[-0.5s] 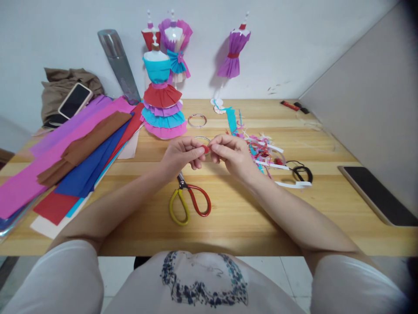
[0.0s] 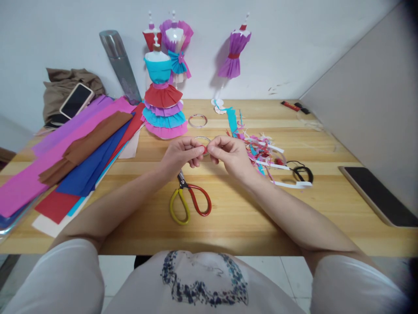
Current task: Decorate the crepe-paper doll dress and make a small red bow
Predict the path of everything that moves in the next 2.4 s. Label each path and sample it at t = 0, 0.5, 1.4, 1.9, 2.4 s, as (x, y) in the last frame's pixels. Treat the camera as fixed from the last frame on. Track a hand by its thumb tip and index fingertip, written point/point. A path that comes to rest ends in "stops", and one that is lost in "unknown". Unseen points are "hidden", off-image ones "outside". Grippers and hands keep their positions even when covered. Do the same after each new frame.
scissors with yellow and red handles: (187, 194) (184, 191) (217, 143) (207, 147) (206, 152)
small red crepe-paper piece: (205, 151) (195, 139) (201, 160) (202, 158) (188, 155)
left hand: (209, 149)/(200, 151) (198, 136)/(189, 137) (207, 157)/(200, 156) (202, 163)/(201, 163) (189, 165)/(189, 167)
right hand: (202, 146)/(210, 152) (189, 203)/(180, 194) (201, 158)/(204, 116) (199, 157)/(199, 127) (199, 157)/(192, 147)

